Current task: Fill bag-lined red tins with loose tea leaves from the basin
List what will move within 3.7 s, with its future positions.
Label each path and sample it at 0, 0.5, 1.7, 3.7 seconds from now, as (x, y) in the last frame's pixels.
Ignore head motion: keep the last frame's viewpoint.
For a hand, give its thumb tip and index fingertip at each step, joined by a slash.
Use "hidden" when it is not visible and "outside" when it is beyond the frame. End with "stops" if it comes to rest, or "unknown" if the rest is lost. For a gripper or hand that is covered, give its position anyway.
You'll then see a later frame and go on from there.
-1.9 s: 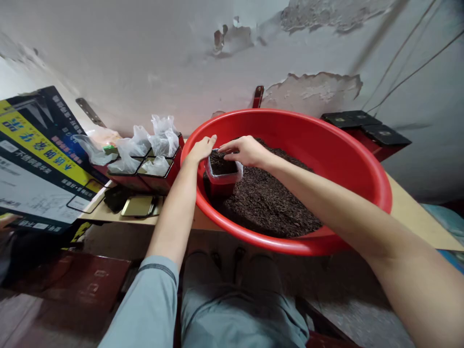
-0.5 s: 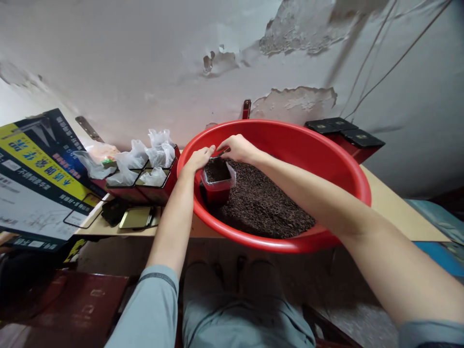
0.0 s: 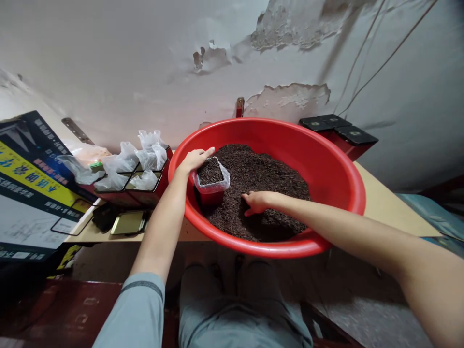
left hand: (217, 152)/(209, 161) (205, 140)/(205, 153) (207, 159)/(205, 156) (210, 189)/(210, 166)
right hand: (246, 215)/(243, 197) (250, 195)/(245, 192) (251, 217)/(240, 195) (249, 202)/(245, 201)

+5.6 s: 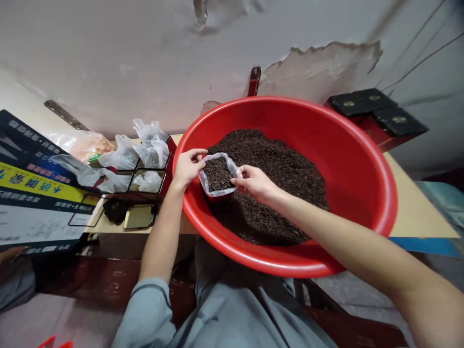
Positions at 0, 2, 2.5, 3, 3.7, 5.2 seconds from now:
clear plastic liner bag: (219, 177) hidden (232, 172) (229, 165) (223, 170) (223, 175)

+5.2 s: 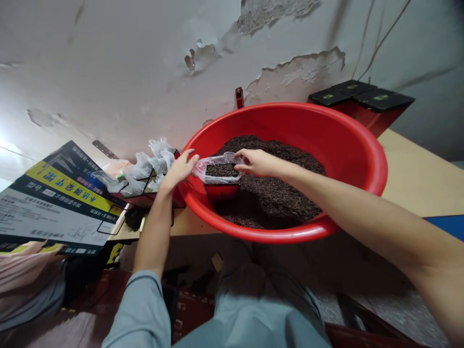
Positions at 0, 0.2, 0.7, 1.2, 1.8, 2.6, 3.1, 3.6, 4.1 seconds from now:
left hand: (197, 159)/(197, 152) (206, 164)/(205, 164) (201, 168)/(205, 169) (188, 166)/(194, 170) (186, 171)/(193, 170) (213, 170)/(213, 169) (209, 170)/(212, 165) (197, 180)/(198, 172) (195, 174)/(196, 166)
right hand: (236, 169)/(234, 161) (239, 166)/(233, 164) (240, 170)/(234, 172) (230, 158)/(225, 156) (240, 160)/(236, 152) (219, 168)/(220, 171) (216, 172)/(212, 171) (237, 176)/(234, 167) (235, 171)/(230, 172)

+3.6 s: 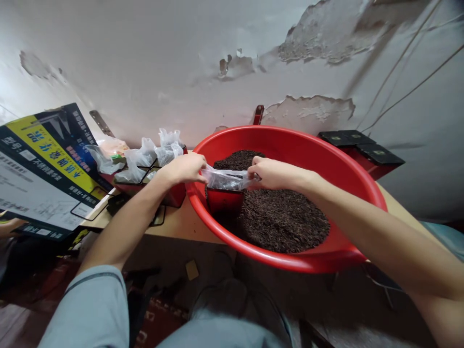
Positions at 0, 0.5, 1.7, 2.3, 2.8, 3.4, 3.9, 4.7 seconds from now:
clear plastic liner bag: (227, 179) (226, 180) (229, 179) (226, 174) (228, 179) (224, 182) (224, 183) (231, 188)
left hand: (208, 183)/(209, 175) (208, 177)/(209, 168) (209, 172)/(213, 174) (215, 185)/(214, 168) (227, 180)/(228, 178) (216, 181)/(224, 184) (211, 194)/(228, 177) (232, 187)/(233, 177)
right hand: (250, 190)/(247, 180) (251, 184)/(244, 184) (257, 174)/(246, 179) (241, 186)/(231, 162) (232, 186)/(233, 181) (223, 180)/(225, 184) (229, 178)/(229, 183) (238, 183)/(238, 186)

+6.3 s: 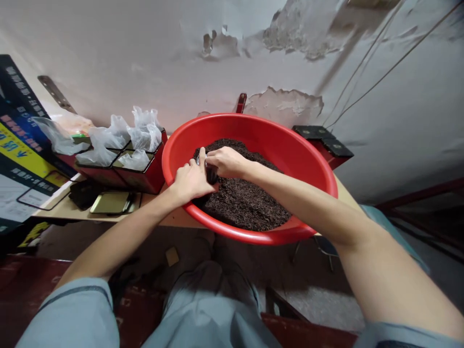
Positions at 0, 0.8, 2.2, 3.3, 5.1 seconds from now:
red square tea tin: (207, 176) (203, 177) (199, 184) (197, 181) (212, 181)
clear plastic liner bag: (208, 168) (201, 167) (199, 165) (194, 170) hidden
black square tin lid with gold inside: (111, 202) (111, 202) (111, 202) (89, 188) (203, 170)
left hand: (216, 185)/(203, 147) (188, 172)/(214, 158) (194, 176)/(198, 171) (99, 203)/(96, 207) (200, 182)/(221, 162)
right hand: (212, 166)/(210, 170) (205, 166)/(206, 170) (196, 182)/(195, 169) (199, 193)/(191, 169) (232, 172)/(234, 177)

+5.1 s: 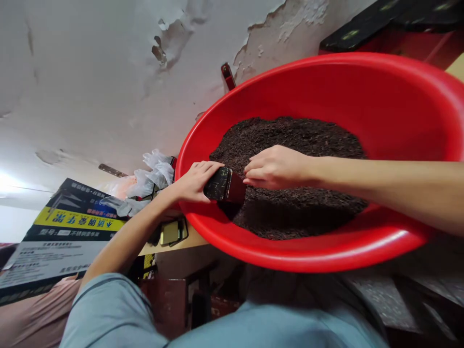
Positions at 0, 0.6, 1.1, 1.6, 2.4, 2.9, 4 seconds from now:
red square tea tin: (229, 192) (220, 203) (223, 202) (224, 188) (225, 160) outside (383, 47)
black square tin lid with gold inside: (218, 183) (215, 189) (214, 183) (219, 168) (222, 133) hidden (382, 32)
left hand: (217, 200)/(229, 167) (227, 204)/(228, 168) (218, 199)/(205, 162) (210, 174)/(212, 154) (216, 136)/(208, 114) unknown
right hand: (242, 177)/(251, 177) (208, 207)/(194, 172) (208, 200)/(208, 169) (221, 182)/(216, 156) (228, 157)/(217, 117) unknown

